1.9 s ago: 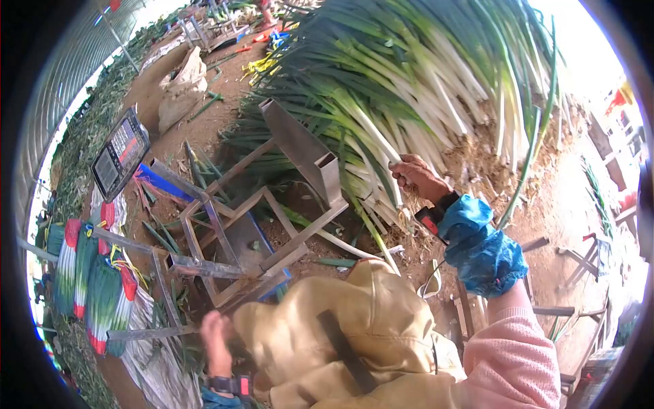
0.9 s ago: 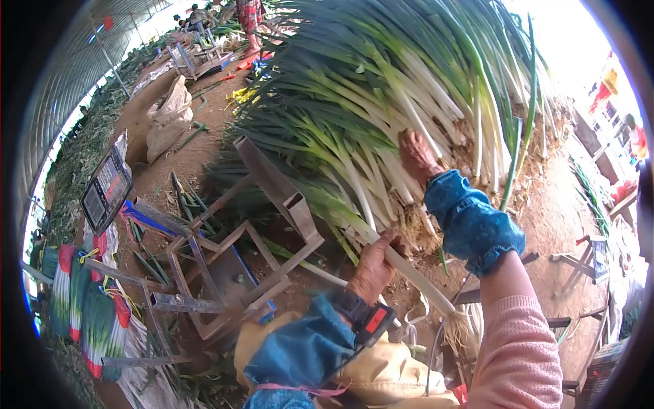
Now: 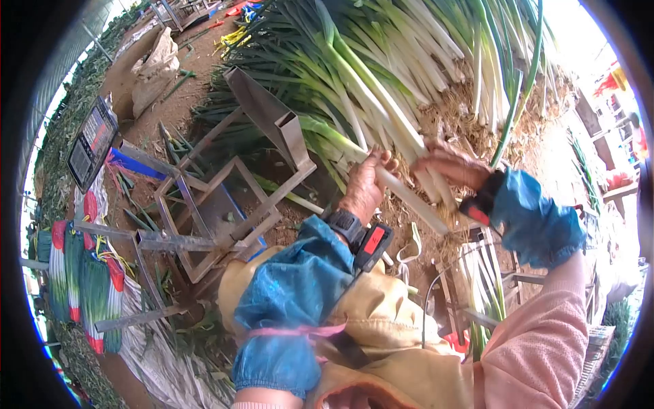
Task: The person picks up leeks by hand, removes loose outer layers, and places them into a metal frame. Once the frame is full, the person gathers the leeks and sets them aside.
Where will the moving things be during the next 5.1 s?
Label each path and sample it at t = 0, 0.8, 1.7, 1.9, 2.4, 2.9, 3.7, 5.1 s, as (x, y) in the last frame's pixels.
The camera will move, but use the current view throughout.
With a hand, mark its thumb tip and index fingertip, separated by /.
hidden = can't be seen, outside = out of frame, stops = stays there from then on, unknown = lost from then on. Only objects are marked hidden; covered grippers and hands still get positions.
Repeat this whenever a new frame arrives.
bunch of leeks: (376, 143) (410, 167) (221, 64) (58, 178) (199, 206) (211, 200) (216, 212) (223, 217)
left hand: (378, 146)/(383, 151) (388, 154)/(397, 151) unknown
right hand: (416, 171)/(412, 166) (493, 344)/(483, 288) (420, 270)/(395, 198) (178, 201)/(129, 166) (248, 150)/(238, 150) (240, 182)/(229, 177) (241, 182)/(232, 165) (237, 185)/(233, 169)

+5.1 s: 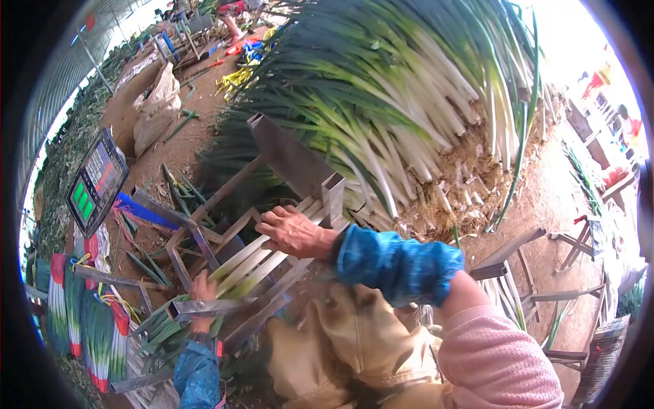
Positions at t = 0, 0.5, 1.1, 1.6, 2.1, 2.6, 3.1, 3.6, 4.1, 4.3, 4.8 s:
bunch of leeks: hidden (441, 58) (439, 55) (466, 127) (466, 208) (478, 250) (508, 291) (65, 349) (186, 256) (201, 244) (216, 256)
left hand: (211, 283)/(204, 273) (169, 337)/(172, 330) (178, 339)/(177, 333) (212, 307)/(185, 277) (472, 228)/(473, 227) (461, 223)/(458, 222) (523, 259)/(504, 217) unknown
right hand: (271, 246)/(265, 228) (439, 121)/(449, 103) (445, 99)/(448, 90) (467, 188)/(460, 177) (489, 248)/(473, 240) (502, 348)/(491, 310) (493, 368)/(492, 345) (223, 304)/(175, 280) (279, 185)/(277, 184) (286, 182)/(288, 181) (278, 204)/(276, 202)

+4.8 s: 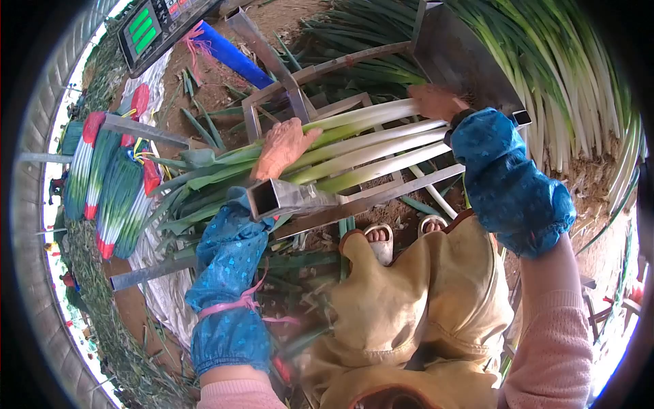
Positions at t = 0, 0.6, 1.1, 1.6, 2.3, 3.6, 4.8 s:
bunch of leeks: (322, 131) (319, 125) (315, 145) (339, 142) (349, 139) stops
left hand: (317, 135)/(297, 135) (308, 142)/(304, 129) (257, 182)/(268, 167) (290, 124)/(281, 104) (191, 146)/(188, 126) (547, 248)/(551, 230) (541, 249)/(542, 234)
right hand: (420, 104)/(415, 100) (396, 103)/(390, 80) (430, 142)/(422, 121) (420, 131)/(420, 104) (568, 162)/(577, 151) (599, 103)/(601, 96) (603, 129)/(603, 122)

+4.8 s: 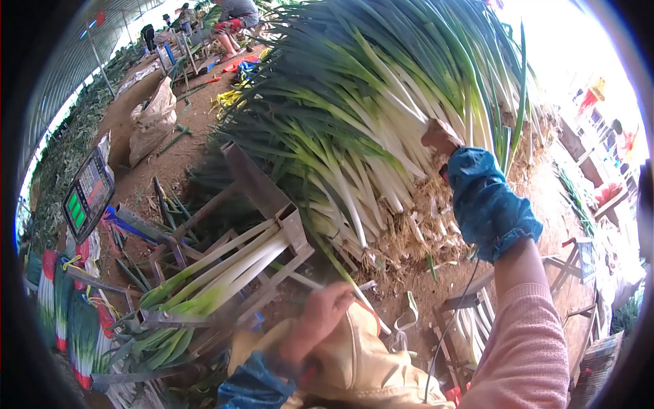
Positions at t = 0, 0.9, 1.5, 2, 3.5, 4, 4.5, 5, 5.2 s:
bunch of leeks: (390, 94) (405, 163) (405, 167) (412, 168) (379, 391) (75, 266) (166, 265) (175, 261) (178, 262)
left hand: (352, 300)/(350, 287) (441, 263)/(441, 246) (436, 272)/(440, 262) (448, 273)/(453, 258) (200, 387)/(307, 382) unknown
right hand: (425, 139)/(426, 132) (431, 254)/(419, 225) (421, 213)/(426, 200) (441, 219)/(428, 213) outside/(465, 384) (205, 238)/(170, 209) (232, 217)/(223, 212) (238, 230)/(240, 228) (243, 237)/(243, 234)

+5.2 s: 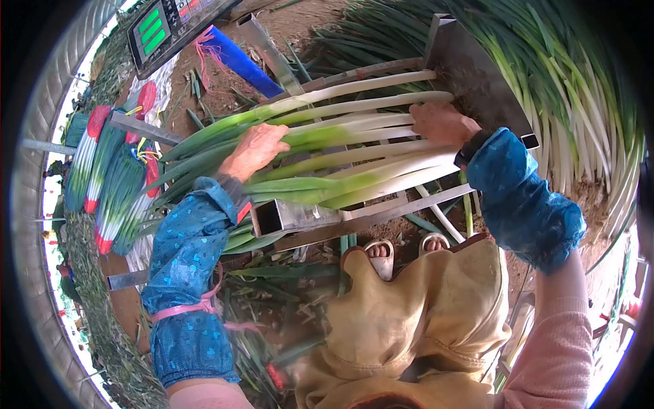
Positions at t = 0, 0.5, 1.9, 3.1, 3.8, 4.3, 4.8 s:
bunch of leeks: (307, 123) (304, 120) (308, 119) (313, 121) (287, 122) (282, 123) (285, 162)
left hand: (286, 149)/(283, 135) (305, 146)/(291, 150) (296, 134)/(300, 126) (309, 129)/(308, 124) (262, 117)/(260, 105) (244, 115)/(243, 101) (246, 195)/(246, 175)
right hand: (419, 127)/(416, 122) (413, 129)/(413, 120) (430, 69)/(431, 65) (498, 205)/(497, 193) (405, 140)/(400, 133) (405, 118)/(398, 85) (412, 168)/(401, 128)

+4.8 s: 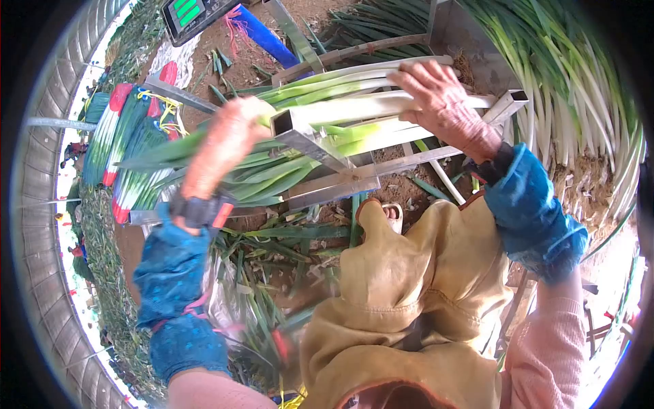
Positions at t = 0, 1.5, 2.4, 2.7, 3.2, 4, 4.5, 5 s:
bunch of leeks: (301, 100) (346, 95) hidden hidden hidden hidden hidden hidden
bunch of leeks: hidden hidden hidden hidden hidden hidden (618, 315) (628, 285)
left hand: (267, 130)/(268, 113) (322, 95)/(307, 94) (194, 136)/(195, 124) (213, 139)/(211, 126) (252, 149)/(249, 125) (592, 230)/(588, 188) (625, 294)/(618, 288) unknown
right hand: (409, 111)/(396, 75) (430, 77)/(429, 76) (617, 183)/(627, 180) (630, 196)/(637, 198) (617, 170)/(632, 180) (631, 267)/(627, 248) (515, 396)/(529, 377) (535, 369)/(562, 347)

